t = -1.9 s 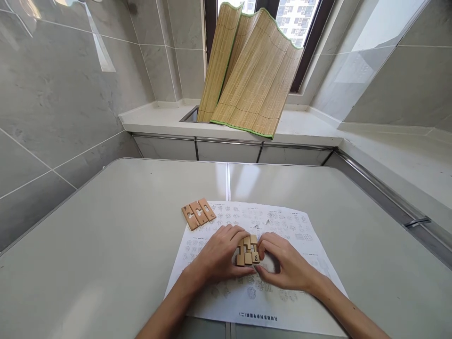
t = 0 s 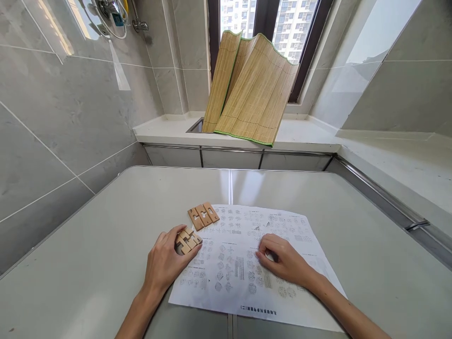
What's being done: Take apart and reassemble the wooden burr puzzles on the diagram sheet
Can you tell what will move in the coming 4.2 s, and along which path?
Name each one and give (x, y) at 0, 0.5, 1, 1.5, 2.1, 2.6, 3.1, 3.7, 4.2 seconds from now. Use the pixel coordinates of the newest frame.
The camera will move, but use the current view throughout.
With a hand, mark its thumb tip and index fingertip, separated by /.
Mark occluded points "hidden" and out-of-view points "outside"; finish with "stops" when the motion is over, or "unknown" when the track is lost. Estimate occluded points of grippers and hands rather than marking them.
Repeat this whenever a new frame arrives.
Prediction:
flat notched wooden slat marked 3: (196, 219) (196, 219) (196, 219) (196, 219) (196, 219) (196, 219) (202, 218) (215, 215) (244, 234)
flat notched wooden slat: (203, 216) (203, 216) (203, 216) (203, 216) (203, 216) (203, 216) (207, 216) (220, 213) (251, 231)
flat wooden slat with oval slot: (211, 212) (211, 212) (211, 212) (211, 212) (211, 212) (211, 212) (212, 213) (226, 214) (258, 235)
left hand: (196, 243)/(185, 229) (200, 244)/(190, 230) (199, 244)/(190, 231) (201, 242)/(191, 228) (202, 242)/(190, 227) (206, 227)/(196, 209) (214, 227)/(213, 208) (225, 223)/(227, 213) (251, 246)/(260, 225)
right hand: (259, 252)/(265, 260) (259, 253)/(265, 262) (258, 252)/(265, 262) (259, 251)/(265, 260) (260, 250)/(267, 259) (259, 251)/(268, 259) (260, 250)/(268, 259) (259, 250)/(267, 258) (259, 248)/(260, 225)

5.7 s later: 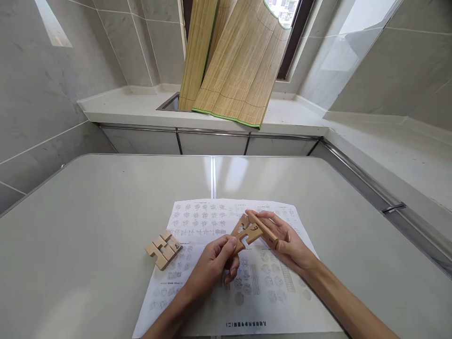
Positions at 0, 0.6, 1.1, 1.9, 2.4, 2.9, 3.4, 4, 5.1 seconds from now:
flat notched wooden slat marked 3: (246, 236) (248, 242) (254, 245) (258, 245) (257, 245) (220, 211) (228, 216) (230, 217) (242, 234)
flat notched wooden slat: (239, 227) (239, 227) (239, 227) (239, 227) (239, 227) (239, 227) (243, 238) (262, 228) (252, 254)
flat wooden slat with oval slot: (262, 226) (255, 238) (249, 249) (249, 251) (249, 251) (219, 219) (229, 226) (231, 229) (237, 243)
left hand: (239, 237)/(239, 255) (242, 242)/(234, 259) (245, 243)/(243, 259) (247, 247)/(239, 263) (248, 246)/(244, 262) (224, 224)/(228, 230) (235, 232)/(235, 232) (238, 236)/(239, 234) (245, 250)/(242, 271)
right hand: (277, 244)/(258, 216) (265, 268)/(254, 225) (256, 282)/(248, 232) (258, 286)/(247, 230) (259, 287)/(246, 229) (246, 248)/(244, 220) (243, 249)/(240, 222) (269, 226)/(256, 213) (252, 271)/(246, 222)

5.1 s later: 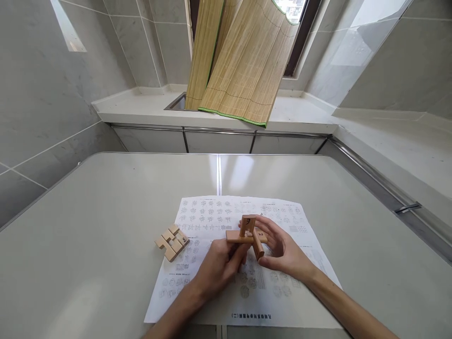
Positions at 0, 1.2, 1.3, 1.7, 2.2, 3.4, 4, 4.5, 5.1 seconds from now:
flat notched wooden slat marked 3: (247, 228) (257, 233) (257, 230) (284, 200) (287, 199) (292, 202) stops
flat notched wooden slat: (256, 242) (260, 248) (262, 244) (291, 210) (293, 210) hidden hidden hidden hidden
flat wooden slat with oval slot: (242, 236) (251, 238) (252, 235) (280, 203) (288, 204) (293, 203) stops
pale notched wooden block: (166, 249) (166, 249) (166, 249) (166, 249) (166, 249) (165, 250) (204, 244) (235, 243) (230, 238)
pale notched wooden block marked 2: (172, 242) (172, 242) (172, 242) (172, 242) (172, 242) (169, 245) (210, 244) (245, 245) (243, 245)
pale notched wooden block marked 3: (179, 236) (179, 236) (179, 236) (179, 236) (179, 236) (177, 237) (217, 236) (249, 239) (257, 231)
left hand: (249, 243)/(246, 264) (255, 255)/(251, 271) (255, 254)/(252, 272) (258, 259)/(260, 267) (256, 260)/(259, 269) (183, 248)/(164, 226) (217, 251)/(210, 221) (251, 262)/(247, 223) (236, 259)/(233, 224)
right hand: (257, 263)/(251, 217) (262, 261)/(253, 217) (265, 254)/(254, 215) (281, 210)/(286, 191) (281, 207)/(297, 189) (292, 206)/(308, 190) (272, 228)/(266, 223) (254, 254)/(246, 226) (256, 246)/(256, 221)

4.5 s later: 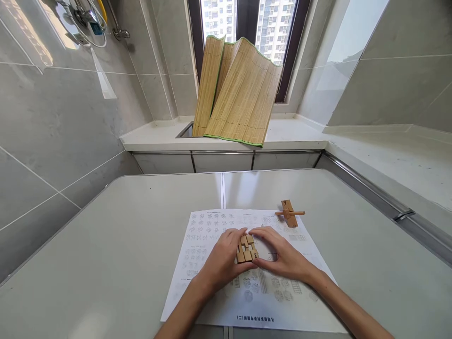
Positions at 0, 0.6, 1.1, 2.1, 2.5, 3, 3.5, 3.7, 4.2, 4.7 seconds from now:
pale notched wooden block: (240, 251) (235, 246) (236, 247) (233, 244) (234, 245) (231, 237) (235, 234) (238, 237) (243, 253) (245, 257)
pale notched wooden block marked 2: (246, 249) (241, 239) stops
pale notched wooden block marked 3: (253, 248) (259, 239) (260, 239) (260, 237) (259, 238) (261, 239) (264, 239) (258, 244) (252, 257) (249, 256)
left hand: (255, 269)/(250, 232) (241, 265)/(236, 232) (245, 263)/(236, 233) (242, 257)/(240, 230) (243, 263)/(236, 230) (241, 248)/(233, 224) (235, 235)/(237, 226) (237, 240)/(241, 228) (247, 259)/(259, 246) (253, 269)/(263, 258)
right hand: (257, 260)/(249, 234) (259, 252)/(257, 230) (258, 250)/(258, 228) (258, 248)/(258, 226) (258, 249)/(258, 226) (259, 252)/(256, 227) (259, 254)/(259, 225) (255, 258)/(254, 228) (253, 266)/(248, 239) (248, 270)/(245, 243)

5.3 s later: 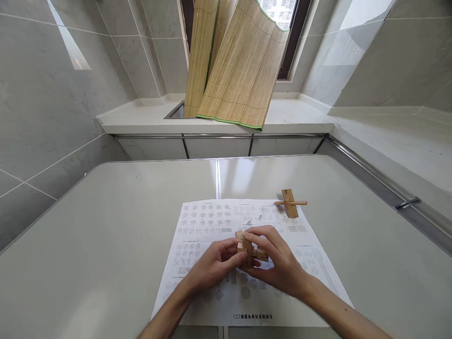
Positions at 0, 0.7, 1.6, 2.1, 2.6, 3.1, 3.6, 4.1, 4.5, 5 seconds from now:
pale notched wooden block: (257, 254) (245, 247) (229, 223) (232, 226) (235, 229) (237, 230) (234, 228) (234, 230) (243, 243) (249, 253)
pale notched wooden block marked 2: (239, 235) (239, 235) (240, 242) (247, 228) (250, 222) (253, 220) (256, 220) (254, 224) (257, 233) (244, 244)
pale notched wooden block marked 3: (246, 252) (247, 244) (219, 222) (221, 225) (224, 226) (227, 228) (225, 228) (225, 228) (233, 238) (237, 248)
left hand: (253, 252)/(264, 253) (254, 255)/(257, 249) (226, 226)/(231, 223) (228, 229)/(233, 226) (230, 232)/(235, 228) (233, 231)/(237, 228) (227, 225)/(232, 223) (229, 227)/(230, 223) (239, 237)/(241, 234) (242, 244)/(250, 243)
right hand: (245, 259)/(244, 236) (249, 253)/(246, 238) (245, 253)/(248, 243) (256, 230)/(255, 227) (260, 225)/(259, 222) (265, 221)/(260, 220) (264, 223)/(261, 225) (260, 232)/(255, 219) (257, 239)/(261, 230) (254, 247)/(248, 239)

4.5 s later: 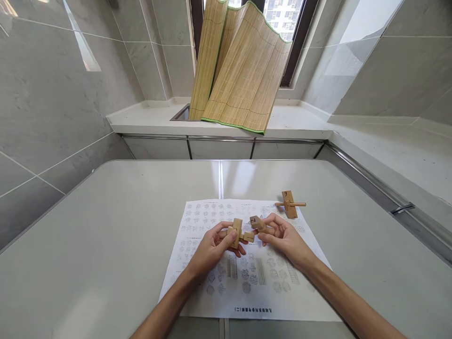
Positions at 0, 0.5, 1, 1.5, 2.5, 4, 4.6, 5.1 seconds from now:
pale notched wooden block: (245, 237) (250, 246) (252, 249) (248, 250) (245, 249) (244, 251) (267, 212) (272, 205)
pale notched wooden block marked 2: (259, 225) (248, 235) (250, 236) (247, 238) (239, 240) (252, 248) (269, 213) (274, 208)
pale notched wooden block marked 3: (236, 233) (239, 242) (240, 243) (238, 241) (235, 242) (254, 258) (267, 211) (273, 204)
left hand: (241, 231)/(243, 230) (244, 238)/(251, 238) (243, 239)/(247, 238) (242, 238)/(246, 238) (259, 264)/(249, 227) (254, 273)/(250, 229) (245, 242)/(242, 226) (244, 243)/(245, 231)
right hand: (258, 234)/(262, 227) (255, 242)/(249, 235) (257, 244)/(259, 239) (256, 246)/(257, 244) (249, 249)/(253, 239) (257, 238)/(265, 266) (273, 209)/(267, 215) (271, 214)/(266, 211)

